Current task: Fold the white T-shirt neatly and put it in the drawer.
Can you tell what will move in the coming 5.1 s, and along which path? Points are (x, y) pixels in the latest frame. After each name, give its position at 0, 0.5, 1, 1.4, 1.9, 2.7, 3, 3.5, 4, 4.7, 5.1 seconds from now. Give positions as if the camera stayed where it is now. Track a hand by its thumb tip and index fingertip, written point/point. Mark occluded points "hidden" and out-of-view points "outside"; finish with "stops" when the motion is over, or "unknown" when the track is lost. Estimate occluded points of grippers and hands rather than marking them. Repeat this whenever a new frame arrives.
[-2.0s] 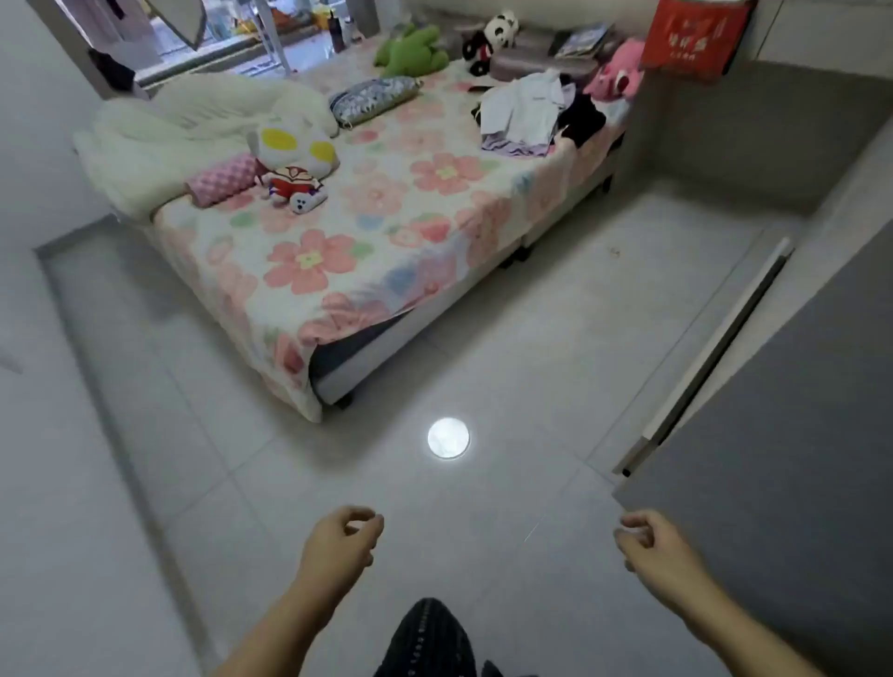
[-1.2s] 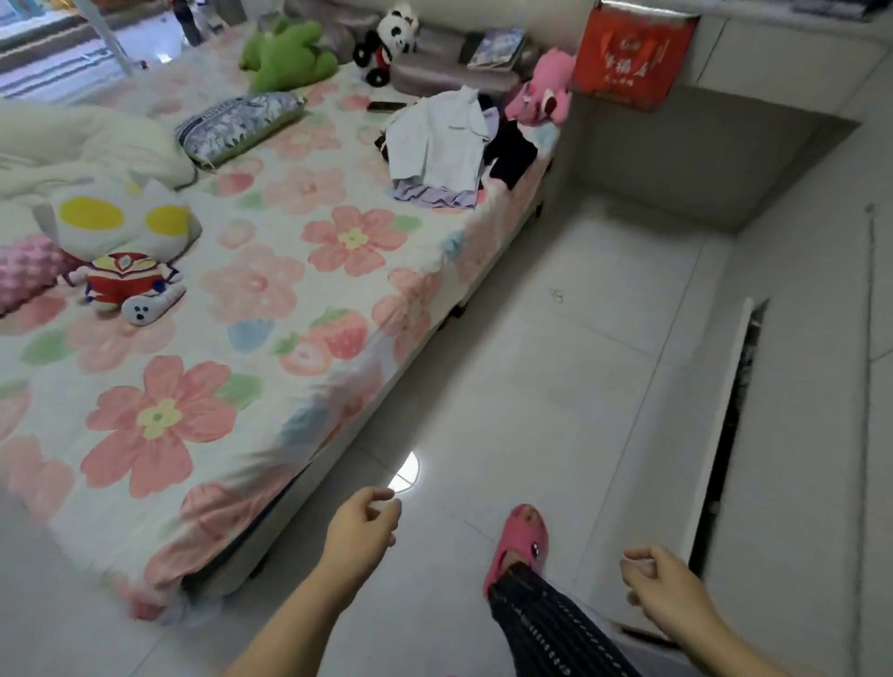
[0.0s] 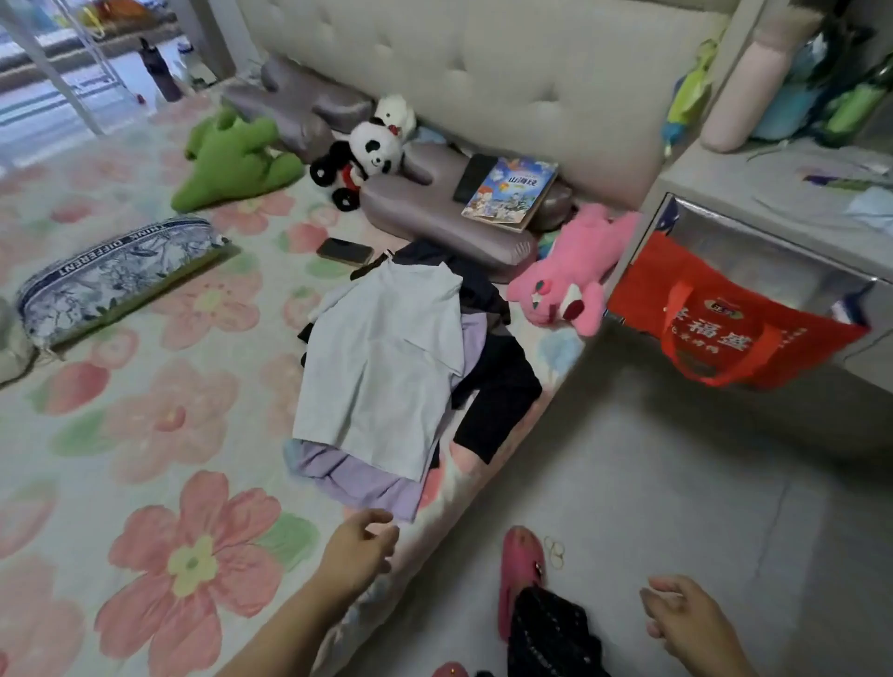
white printed T-shirt: (380, 363) (380, 363) (389, 362) (375, 354) (262, 455) outside outside outside outside outside outside
left hand: (389, 532)/(394, 523) (410, 394)/(404, 387) (393, 373)/(384, 361) (337, 287)/(298, 245) (91, 465)/(76, 398) outside outside unknown
right hand: (637, 600)/(643, 594) (510, 352)/(513, 351) (440, 282)/(447, 280) (345, 270)/(334, 262) (23, 442)/outside outside outside outside outside outside outside

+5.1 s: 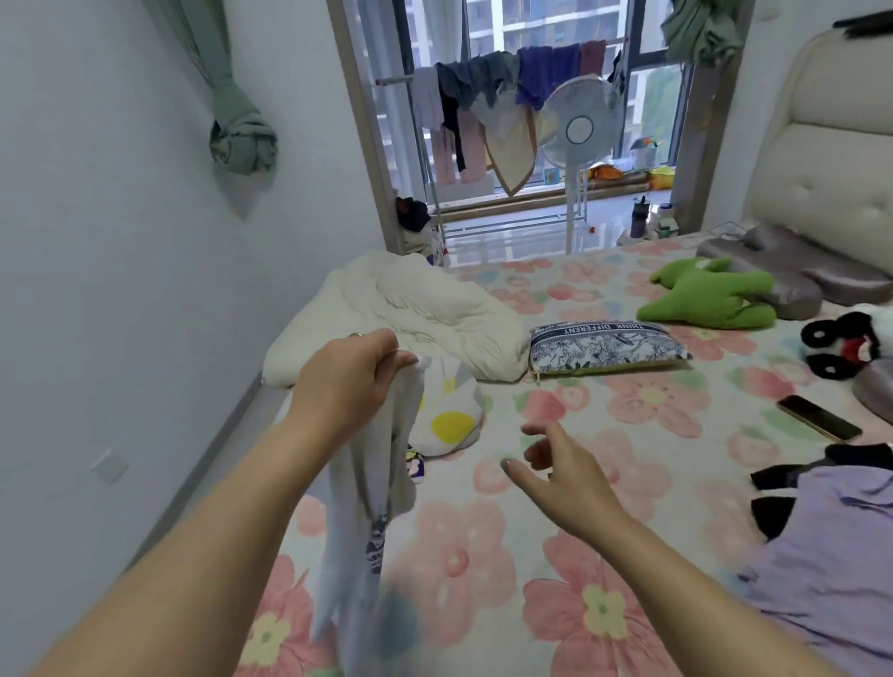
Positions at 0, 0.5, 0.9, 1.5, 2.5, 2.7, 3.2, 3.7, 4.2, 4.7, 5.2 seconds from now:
white printed T-shirt: (366, 510) (424, 505) (486, 532) (490, 481) (499, 607) (498, 599) (497, 601) (500, 621) (504, 632) (503, 626) (499, 619)
left hand: (408, 345)/(382, 360) (407, 323)/(379, 336) (357, 418)/(342, 430) (344, 405)/(301, 430) (413, 491)/(399, 479) (388, 553)/(375, 545) (349, 539)/(340, 540) (397, 581)/(380, 560) (385, 644)/(358, 626) outside outside
right hand: (502, 460)/(519, 428) (471, 474)/(476, 469) (585, 410)/(623, 431) (646, 390)/(680, 406) (562, 478)/(582, 472) (591, 527)/(599, 532) (637, 514)/(652, 511) (581, 567)/(591, 541) (603, 635)/(617, 608) outside outside

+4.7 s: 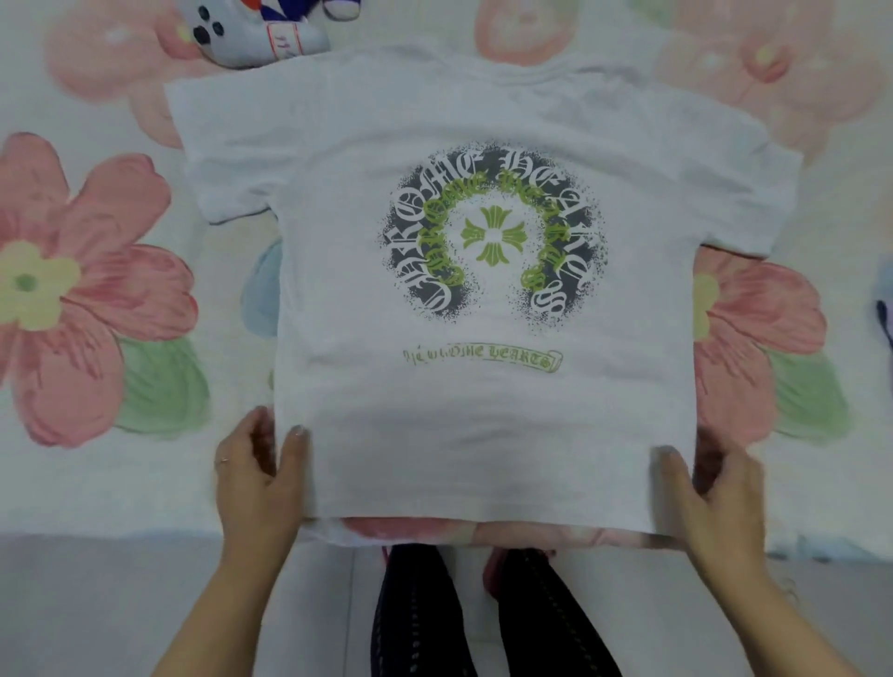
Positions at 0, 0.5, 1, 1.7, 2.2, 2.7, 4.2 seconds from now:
white printed T-shirt: (488, 300) (487, 292) (480, 313) (461, 292) (437, 285) (524, 285) (522, 280)
left hand: (304, 428)/(266, 406) (301, 475)/(275, 440) (275, 503)/(254, 479) (300, 301)/(253, 287) (305, 385)/(279, 383) (472, 422)/(453, 358) (763, 244)/(736, 181)
right hand: (655, 448)/(679, 437) (677, 484)/(704, 470) (678, 524)/(702, 497) (377, 195)/(375, 142) (234, 119)/(235, 112) (531, 68)/(498, 71) (663, 385)/(697, 368)

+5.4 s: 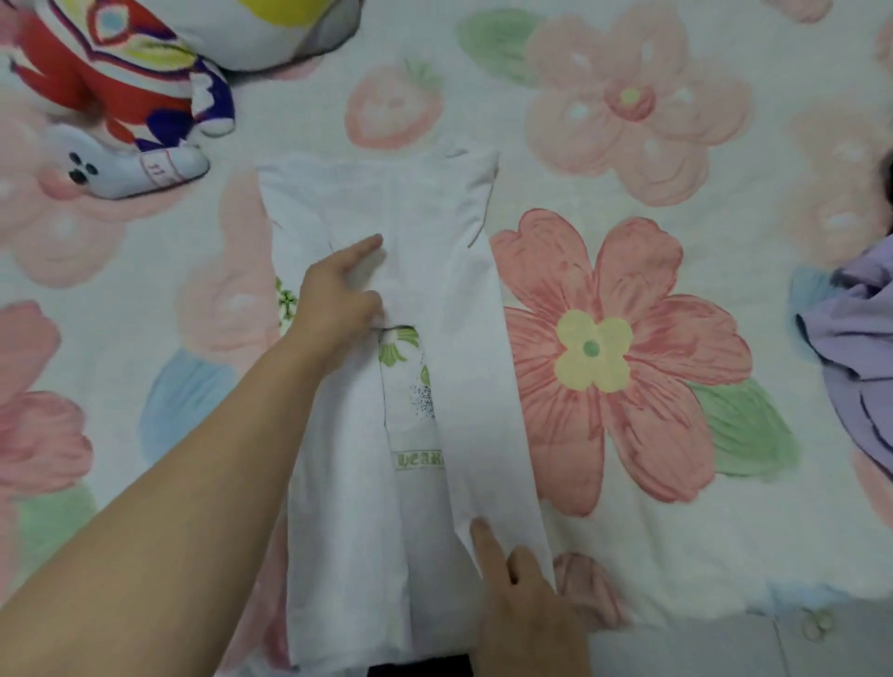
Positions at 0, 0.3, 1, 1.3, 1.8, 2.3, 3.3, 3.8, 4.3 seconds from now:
white printed T-shirt: (415, 391) (406, 404) (406, 399) (407, 405) (387, 268) (391, 274) (404, 381) (430, 399) (428, 409)

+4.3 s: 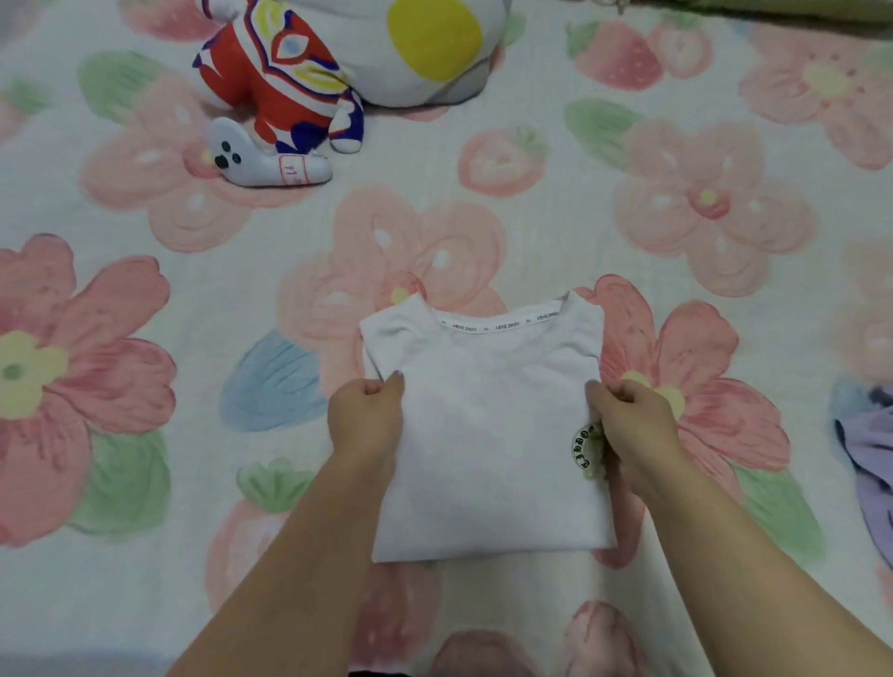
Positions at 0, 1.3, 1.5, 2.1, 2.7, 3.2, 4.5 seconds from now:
white printed T-shirt: (488, 433) (480, 435) (483, 434) (484, 424) (479, 427) (470, 442) (473, 451)
left hand: (392, 367)/(396, 389) (356, 423)/(367, 452) (369, 413)/(376, 443) (370, 354)/(371, 371) (366, 420)/(355, 435) (379, 507)/(358, 497) (381, 396)/(305, 360)
right hand: (587, 385)/(589, 397) (602, 413)/(605, 408) (594, 399)/(586, 425) (585, 370)/(600, 381) (591, 445)/(600, 482) (619, 495)/(612, 511) (571, 392)/(623, 351)

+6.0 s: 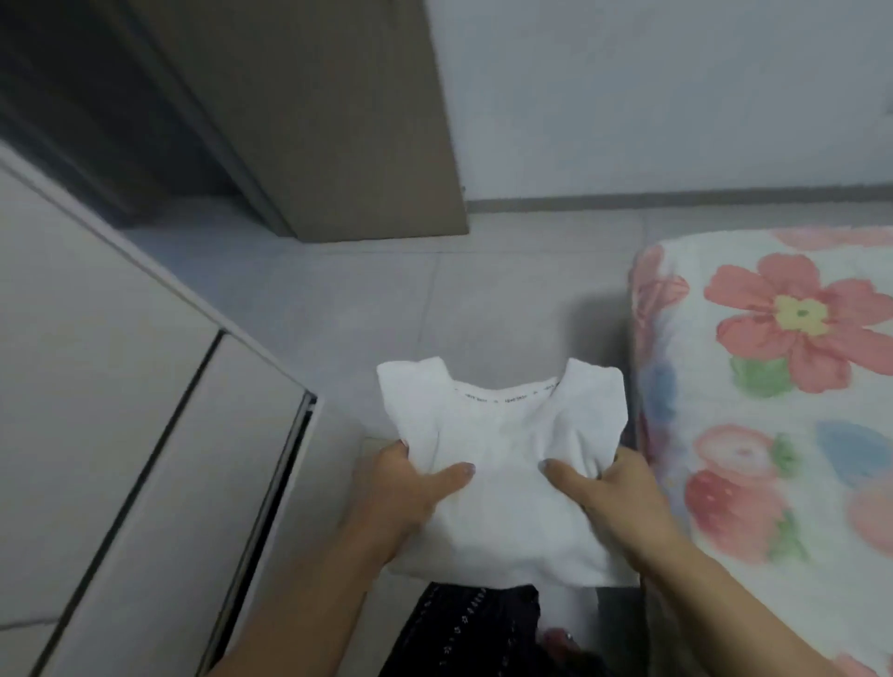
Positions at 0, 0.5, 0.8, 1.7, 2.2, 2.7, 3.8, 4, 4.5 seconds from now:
white printed T-shirt: (505, 475) (218, 657) (234, 631) (305, 586) (356, 595) (368, 562) (359, 484) stops
white wardrobe drawer: (272, 530) (272, 530) (272, 530) (220, 607) (272, 601) (402, 592) stops
left hand: (475, 469)/(451, 454) outside (214, 665)/outside (309, 593)/(315, 602) (364, 607)/(365, 622) (365, 586)/(350, 597) (363, 509)/(327, 527) (368, 514)/(335, 520) (345, 499)/(312, 506)
right hand: (543, 463)/(555, 463) (221, 603)/(235, 589) (235, 593)/(247, 573) (295, 551)/(274, 529) (353, 564)/(341, 546) (379, 536)/(378, 526) (376, 460)/(381, 445) (382, 452)/(382, 437) (341, 455)/(327, 440)

